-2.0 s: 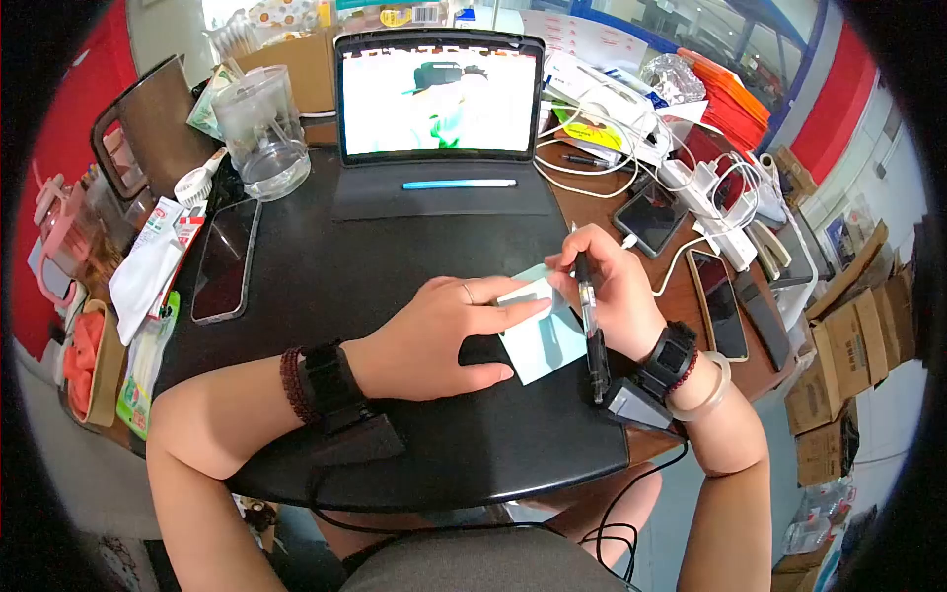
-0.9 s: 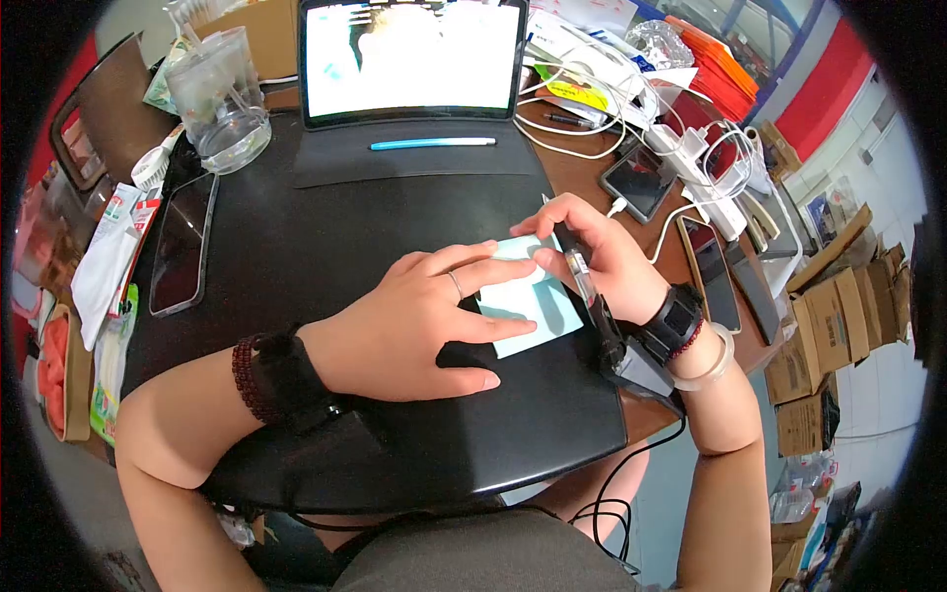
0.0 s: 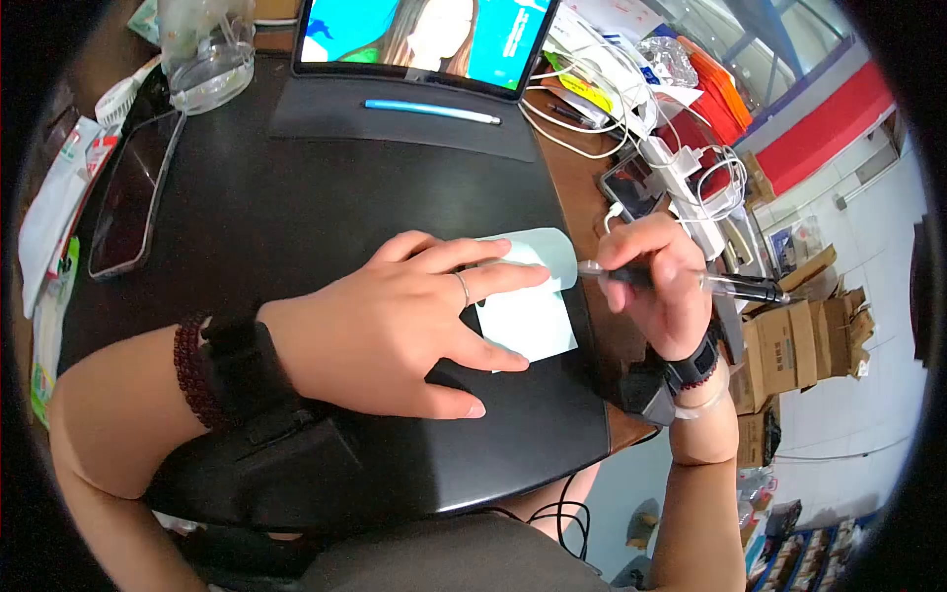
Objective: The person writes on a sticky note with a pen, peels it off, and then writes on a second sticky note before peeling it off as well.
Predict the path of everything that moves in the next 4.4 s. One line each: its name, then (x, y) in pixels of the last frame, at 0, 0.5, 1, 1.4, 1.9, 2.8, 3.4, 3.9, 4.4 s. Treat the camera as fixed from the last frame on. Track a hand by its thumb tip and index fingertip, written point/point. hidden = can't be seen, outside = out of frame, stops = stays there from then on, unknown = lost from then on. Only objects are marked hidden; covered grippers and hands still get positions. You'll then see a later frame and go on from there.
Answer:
light blue sticky note pad: (525, 306) (516, 307) (513, 290) stops
black and clear gel pen: (684, 281) (623, 291) (604, 303) (605, 301) (610, 300) stops
right hand: (665, 257)/(607, 262) (551, 283)/(585, 295) (519, 301)/(566, 316) (513, 304)/(568, 316) (515, 300)/(567, 312) (519, 290)/(571, 305) stops

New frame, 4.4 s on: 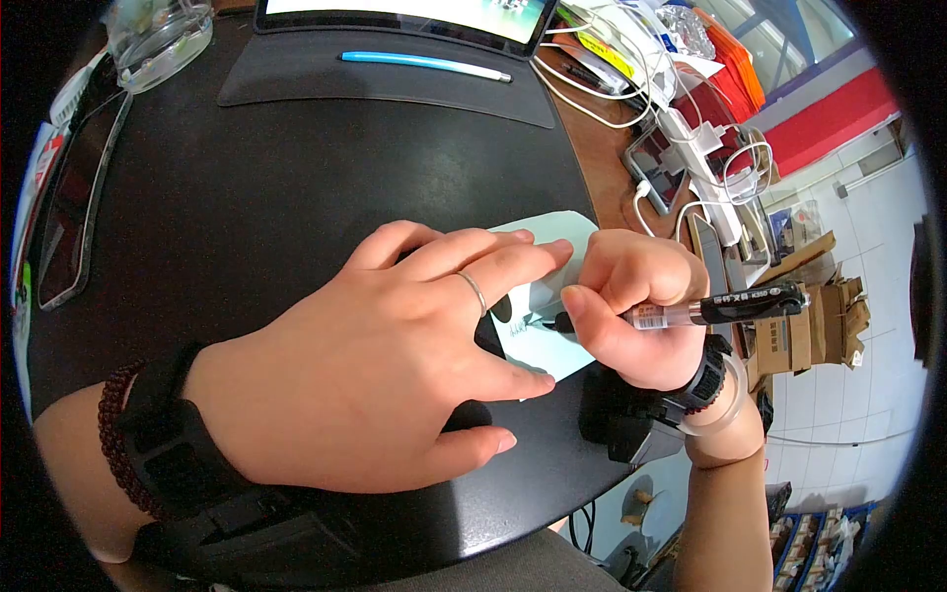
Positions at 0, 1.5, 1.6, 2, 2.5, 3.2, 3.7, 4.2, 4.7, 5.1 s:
right hand: (555, 303)/(621, 322) (566, 296)/(624, 314) (565, 293)/(624, 312) (565, 313)/(624, 329) (561, 317)/(626, 330) (565, 314)/(625, 327) (570, 307)/(628, 324) (570, 310)/(630, 322) (570, 314)/(630, 325) (579, 305)/(638, 320)

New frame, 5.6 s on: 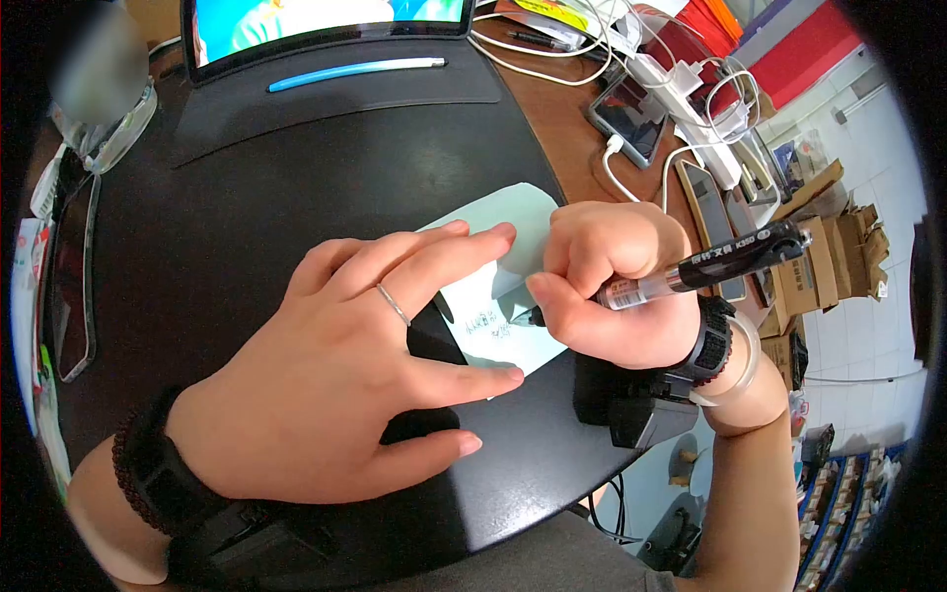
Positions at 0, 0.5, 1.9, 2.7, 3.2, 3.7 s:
right hand: (531, 291)/(601, 297) (534, 290)/(604, 297) (539, 281)/(614, 293) (544, 282)/(618, 294) stops

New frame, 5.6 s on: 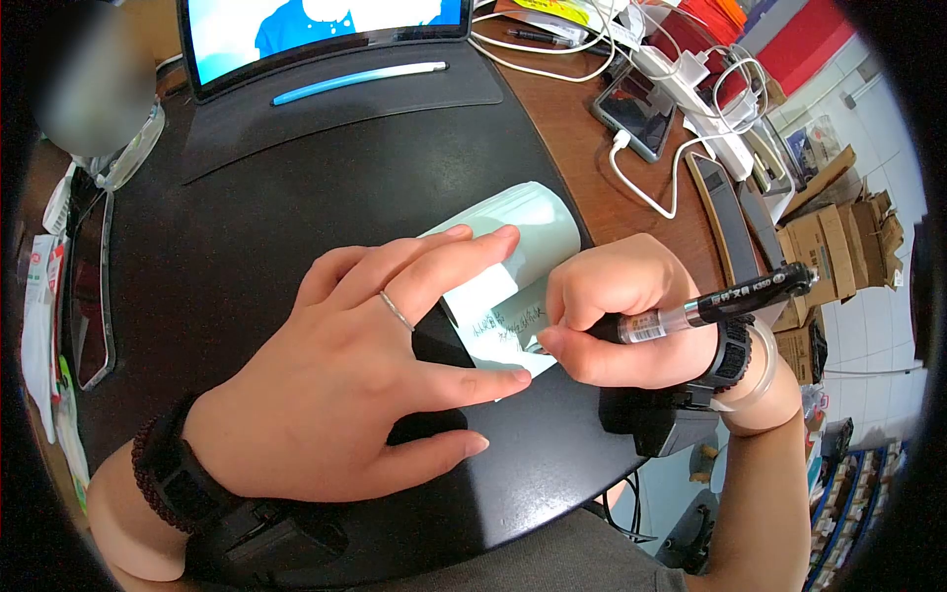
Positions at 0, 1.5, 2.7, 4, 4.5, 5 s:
black and clear gel pen: (675, 317) (680, 313) (685, 306) (689, 305) (690, 298) (694, 298)
right hand: (542, 346)/(598, 333) (550, 331)/(604, 322) (561, 326)/(617, 318) (566, 321)/(620, 313) (569, 314)/(623, 307) (573, 308)/(629, 307)

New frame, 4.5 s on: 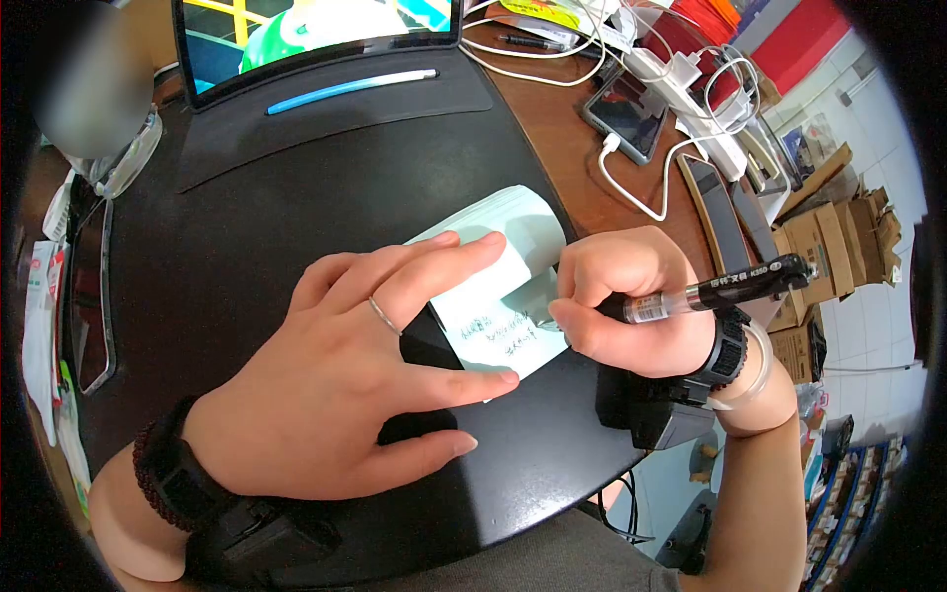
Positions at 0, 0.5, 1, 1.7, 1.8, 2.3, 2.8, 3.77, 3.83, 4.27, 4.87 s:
light blue sticky note pad: (493, 289) hidden hidden hidden hidden (493, 289) (487, 284) (462, 259) stops
black and clear gel pen: (676, 300) (681, 300) (677, 301) (680, 296) (681, 297) (682, 294) (686, 284) (665, 283) (659, 270) stops
right hand: (555, 318)/(609, 310) (560, 312)/(615, 310) (557, 310)/(612, 305) (561, 313)/(613, 306) (561, 311)/(613, 304) (566, 308)/(617, 301) (579, 284)/(595, 313) (517, 303)/(570, 296) (517, 297)/(572, 293) stops

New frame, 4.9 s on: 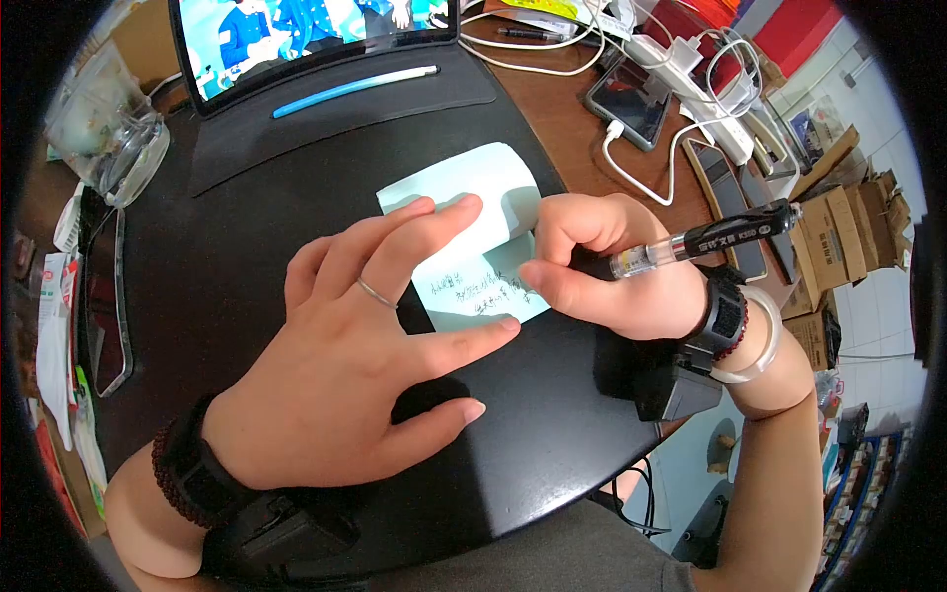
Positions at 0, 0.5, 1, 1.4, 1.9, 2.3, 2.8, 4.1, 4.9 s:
right hand: (524, 278)/(579, 271) (529, 290)/(582, 287) (534, 277)/(584, 277) (535, 275)/(585, 274) (536, 274)/(590, 274) (542, 276)/(591, 275) (546, 267)/(592, 268) (530, 297)/(580, 286) (536, 292)/(590, 286)

